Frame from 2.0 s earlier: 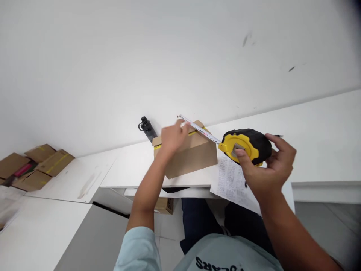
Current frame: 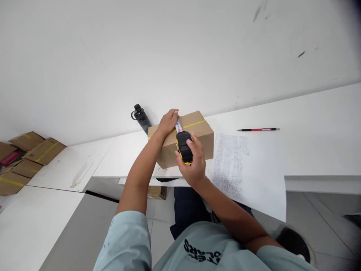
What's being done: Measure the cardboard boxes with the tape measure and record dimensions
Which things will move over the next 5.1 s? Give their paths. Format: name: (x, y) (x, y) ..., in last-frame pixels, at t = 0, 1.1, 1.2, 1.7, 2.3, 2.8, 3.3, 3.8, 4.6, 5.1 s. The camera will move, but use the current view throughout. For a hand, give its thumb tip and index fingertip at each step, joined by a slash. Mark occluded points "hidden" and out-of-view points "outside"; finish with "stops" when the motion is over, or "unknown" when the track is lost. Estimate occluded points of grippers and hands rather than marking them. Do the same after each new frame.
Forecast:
brown cardboard box with yellow tape: (177, 140) (158, 152) (156, 153) (158, 155) (158, 155) (161, 151) (169, 151) (173, 148) (176, 148) (177, 147)
yellow and black tape measure: (184, 147) (198, 118) (190, 121) (170, 128) (170, 126) (186, 120) (203, 121) (198, 130) (196, 141) (204, 137)
right hand: (178, 152)/(189, 141) (209, 111)/(212, 99) (199, 115)/(202, 102) (172, 128)/(178, 111) (173, 126)/(177, 109) (194, 113)/(197, 101) (216, 114)/(242, 83) (216, 121)/(223, 112) (217, 137)/(221, 123) (224, 136)/(228, 121)

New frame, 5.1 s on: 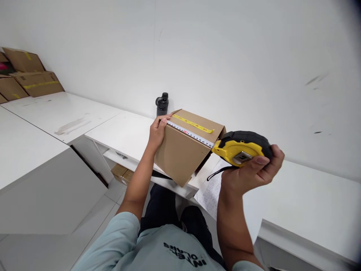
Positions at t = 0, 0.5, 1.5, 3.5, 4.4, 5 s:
brown cardboard box with yellow tape: (187, 147) (189, 148) (164, 131) stops
yellow and black tape measure: (244, 149) (284, 152) (264, 187) (215, 162) stops
red and black pen: (266, 173) (266, 173) (266, 173) (277, 169) (269, 174) (265, 174)
left hand: (166, 116)/(171, 120) (166, 118)/(172, 117) (133, 160)/(131, 155) (195, 166)/(193, 156) (192, 165)/(193, 159) (192, 166)/(194, 161)
right hand: (264, 157)/(269, 147) (288, 156)/(313, 142) (268, 185)/(266, 188) (261, 165)/(262, 164) (247, 162)/(242, 172) (245, 166)/(244, 175)

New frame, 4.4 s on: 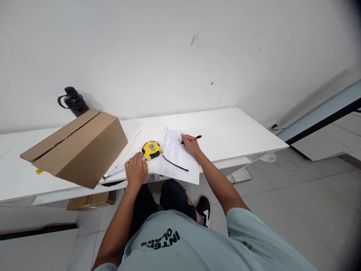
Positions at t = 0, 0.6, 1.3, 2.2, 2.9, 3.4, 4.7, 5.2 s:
left hand: (143, 161)/(143, 153) (144, 161)/(144, 155) (143, 165)/(146, 157) (145, 168)/(148, 162) (144, 167)/(148, 161) (146, 166)/(148, 161) (146, 166)/(147, 160) (151, 170)/(150, 164)
right hand: (181, 134)/(182, 142) (182, 137)/(184, 144) (185, 138)/(186, 144) (184, 138)/(186, 145) (184, 138)/(188, 144) (185, 137)/(188, 144) (188, 137)/(191, 143) (189, 140)/(190, 146)

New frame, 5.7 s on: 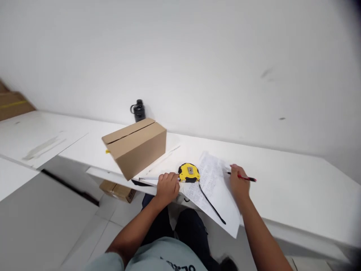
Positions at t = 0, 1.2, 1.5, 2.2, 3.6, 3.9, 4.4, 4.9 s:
yellow and black tape measure: (189, 172) (189, 172) (189, 172) (182, 176) (184, 174) (183, 172) (185, 172) (187, 183)
red and black pen: (243, 177) (224, 158) (221, 161) (223, 168) stops
left hand: (178, 181)/(181, 176) (170, 174)/(167, 164) (147, 179)/(140, 168) (149, 201)/(154, 196) (154, 196)/(157, 193) (154, 194)/(156, 190) (153, 199)/(156, 194) (156, 224)/(153, 204)
right hand: (236, 164)/(233, 167) (231, 161)/(227, 161) (225, 164)/(224, 162) (179, 167)/(183, 162) (184, 171)/(189, 167) (184, 171)/(187, 167) (183, 170)/(187, 166) (184, 175)/(190, 173)

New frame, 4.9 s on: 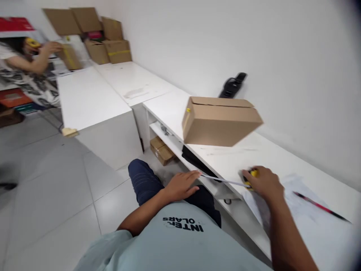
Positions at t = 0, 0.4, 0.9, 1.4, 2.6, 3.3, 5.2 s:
brown cardboard box with yellow tape: (219, 121) (219, 121) (219, 121) (219, 121) (227, 116) (230, 115) (234, 118)
yellow and black tape measure: (251, 178) (251, 178) (287, 151) (330, 92) (289, 100) (291, 101) outside
left hand: (198, 187)/(200, 172) (135, 186)/(132, 181) (185, 153)/(185, 144) (212, 124)/(214, 103) (203, 123)/(202, 109) (204, 123)/(201, 108) (208, 129)/(202, 108)
right hand: (243, 170)/(249, 172) (243, 170)/(251, 172) (280, 144)/(287, 139) (296, 92)/(310, 83) (282, 95)/(288, 90) (327, 88)/(295, 91) outside

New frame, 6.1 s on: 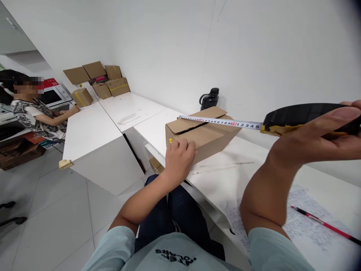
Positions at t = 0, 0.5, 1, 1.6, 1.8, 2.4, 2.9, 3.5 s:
brown cardboard box with yellow tape: (202, 135) (193, 136) stops
yellow and black tape measure: (305, 119) (275, 119) (267, 120) (273, 115) (268, 115) (253, 117) (249, 116) (255, 136)
left hand: (193, 151)/(190, 147) (190, 145)/(184, 142) (185, 114)/(177, 118) stops
right hand: (351, 110)/(313, 93) (303, 109)/(295, 107) (287, 107)/(283, 103) (293, 114)/outside (293, 109)/(359, 99) (276, 108)/(301, 99) (274, 104)/(286, 96) (243, 136)/(254, 120)

